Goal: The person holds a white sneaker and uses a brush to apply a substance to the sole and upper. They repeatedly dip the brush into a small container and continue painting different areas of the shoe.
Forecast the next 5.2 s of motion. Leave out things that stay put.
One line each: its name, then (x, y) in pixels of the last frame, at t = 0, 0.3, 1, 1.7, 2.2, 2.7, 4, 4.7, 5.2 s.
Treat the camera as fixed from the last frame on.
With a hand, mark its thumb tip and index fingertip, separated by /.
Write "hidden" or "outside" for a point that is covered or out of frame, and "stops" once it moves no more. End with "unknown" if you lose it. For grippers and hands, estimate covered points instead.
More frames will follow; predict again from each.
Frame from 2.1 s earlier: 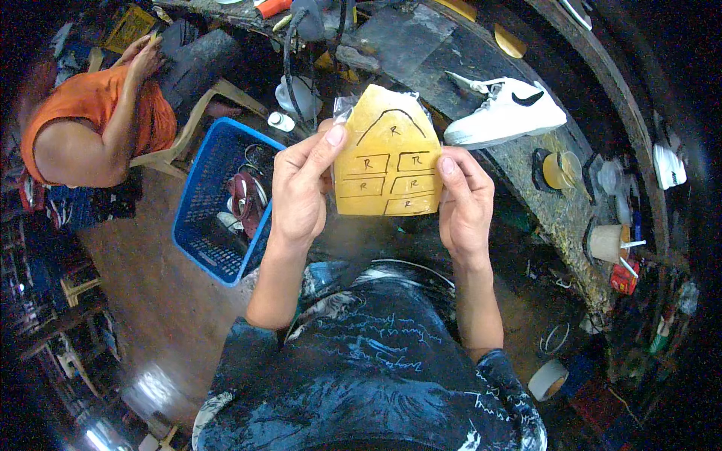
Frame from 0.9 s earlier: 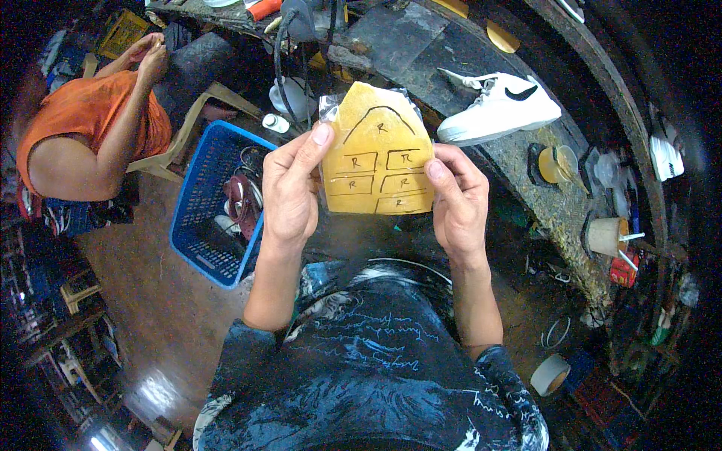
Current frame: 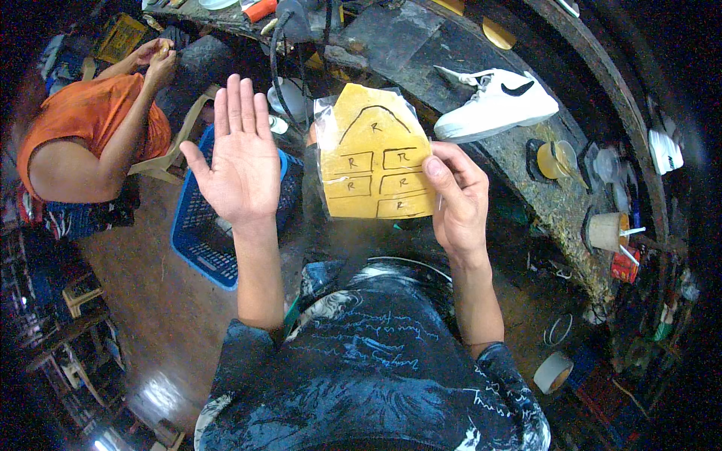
left hand: (175, 141)/(225, 86) (160, 157)/(198, 98) unknown

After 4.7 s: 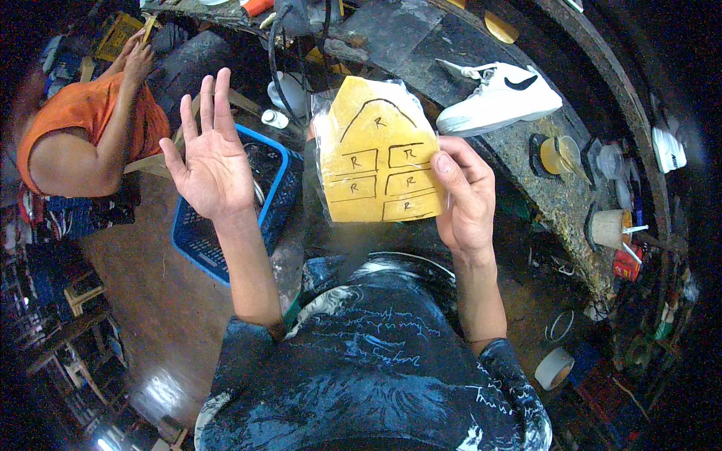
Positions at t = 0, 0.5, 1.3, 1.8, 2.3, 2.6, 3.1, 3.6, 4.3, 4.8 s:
left hand: (156, 145)/(191, 88) (160, 145)/(169, 107) (348, 150)/(333, 91) (337, 136)/(316, 85) (329, 135)/(314, 85) (321, 133)/(315, 85) (375, 173)/(316, 77) (370, 173)/(320, 75) (363, 177)/(321, 78) (358, 181)/(326, 84)
right hand: (436, 157)/(421, 143) (436, 157)/(418, 145) (437, 154)/(418, 142) (415, 166)/(402, 146) (408, 172)/(401, 147) (418, 165)/(404, 147) (421, 162)/(410, 144) (424, 162)/(415, 143) (426, 156)/(418, 143) (432, 151)/(418, 146)

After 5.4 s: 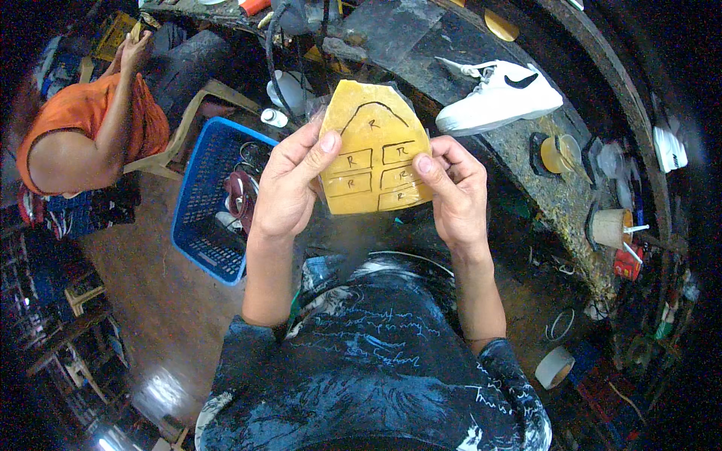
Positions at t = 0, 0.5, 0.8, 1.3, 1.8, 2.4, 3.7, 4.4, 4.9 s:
large pointed yellow sole piece: (375, 150) (371, 146) (373, 146) (372, 145) (378, 140) (391, 142) (549, 204) (561, 217) (509, 163)
small rounded yellow heel piece: hidden hidden hidden hidden (285, 10) (285, 10) (416, 25) (413, 22) (387, 90)
left hand: (327, 133)/(349, 111) (274, 111)/(344, 106) (275, 108)/(345, 104) (274, 105)/(345, 102) (221, 106)/(272, 63) (242, 101)/(307, 65) (423, 32)/(383, 4) (412, 18)/(401, 4) (354, 86)/(363, 72)
right hand: (418, 158)/(412, 155) (432, 144)/(410, 146) (441, 139)/(411, 134) (439, 140)/(410, 135) (436, 139)/(417, 131) (446, 138)/(429, 129) (579, 230)/(571, 217) (588, 245)/(581, 227) (551, 174)/(539, 161)

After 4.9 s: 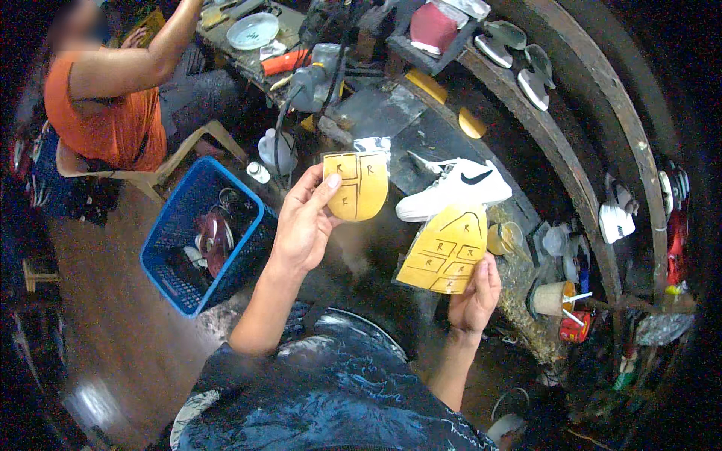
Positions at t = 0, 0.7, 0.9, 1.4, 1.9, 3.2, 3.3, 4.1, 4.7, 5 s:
large pointed yellow sole piece: (447, 250) (413, 256) (414, 258) (419, 259) (429, 256) (427, 255) (427, 255) (426, 255) (403, 250) (381, 240)
small rounded yellow heel piece: (357, 185) (339, 224) (343, 227) (356, 232) (360, 231) (355, 232) (355, 232) (358, 235) (358, 231) (356, 206)
left hand: (332, 178)/(341, 166) (323, 209)/(336, 204) (322, 211)/(336, 205) (319, 210)/(346, 211) (336, 215)/(352, 211) (318, 207)/(347, 210) (318, 206)/(347, 210) (322, 208)/(350, 212) (331, 210)/(360, 213) (369, 242)/(374, 219)
right hand: (483, 260)/(473, 250) (451, 260)/(438, 257) (452, 263)/(440, 258) (455, 268)/(443, 259) (463, 265)/(452, 253) (464, 265)/(451, 252) (464, 265)/(451, 253) (461, 265)/(450, 253) (442, 257)/(430, 249) (419, 251)/(411, 242)

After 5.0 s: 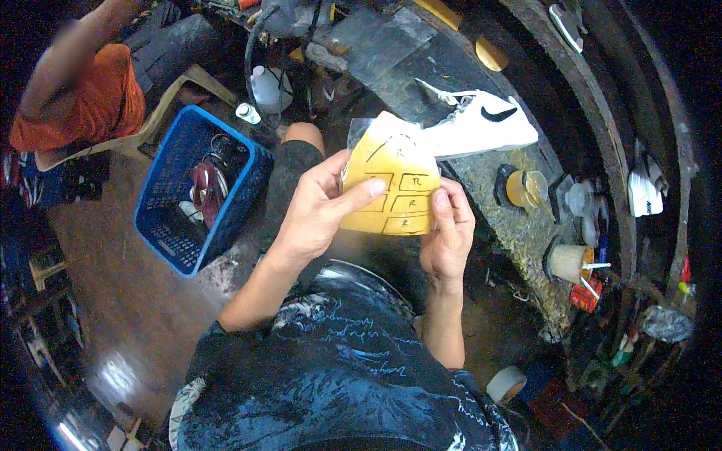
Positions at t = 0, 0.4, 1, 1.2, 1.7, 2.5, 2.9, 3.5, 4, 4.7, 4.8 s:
large pointed yellow sole piece: (391, 178) (396, 187) (552, 170) (640, 108) hidden hidden hidden hidden hidden hidden hidden
left hand: (376, 183)/(382, 153) (393, 192)/(397, 161) (355, 164)/(366, 177) (363, 164)/(370, 170) (360, 160)/(366, 167) (358, 159)/(364, 164) (358, 160)/(363, 163) (320, 143)/(365, 146) (334, 154)/(332, 166) (345, 152)/(344, 156) (350, 151)/(349, 153)
right hand: (438, 193)/(428, 181) (417, 204)/(417, 189) (576, 193)/(569, 169) (660, 144)/(652, 120) unknown

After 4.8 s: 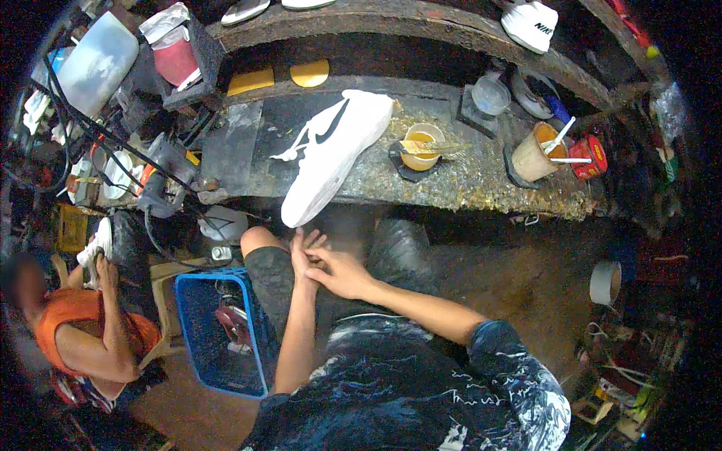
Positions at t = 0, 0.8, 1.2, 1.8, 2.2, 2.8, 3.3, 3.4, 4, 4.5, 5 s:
white sneaker with black swoosh: (335, 151) (334, 150) (334, 147) (310, 135) (249, 198) (256, 212) (254, 214) (252, 214) (234, 203) (233, 196) (243, 196)
glue-coated wooden brush: (430, 148) (436, 144) (446, 132) (455, 129) (460, 146) (336, 217) (285, 203) (287, 202) (292, 213) (293, 234) (284, 250)
left hand: (297, 232)/(304, 230) (311, 211)/(309, 159) (318, 210)/(313, 148) (305, 197)/(263, 122) (258, 272)/(190, 203) (290, 264)/(205, 209) (294, 264)/(205, 207) (291, 262)/(206, 207) (273, 251)/(207, 207) (268, 246)/(212, 204) (279, 247)/(217, 204)
right hand: (309, 269)/(310, 256) (457, 134)/(446, 136) (478, 122)/(458, 124) (471, 113)/(463, 120) (488, 130)/(473, 133) (367, 168)/(348, 180) (318, 182)/(306, 178) (323, 184)/(312, 179) (333, 209)/(328, 178) (327, 239)/(325, 201) (315, 258)/(315, 225)

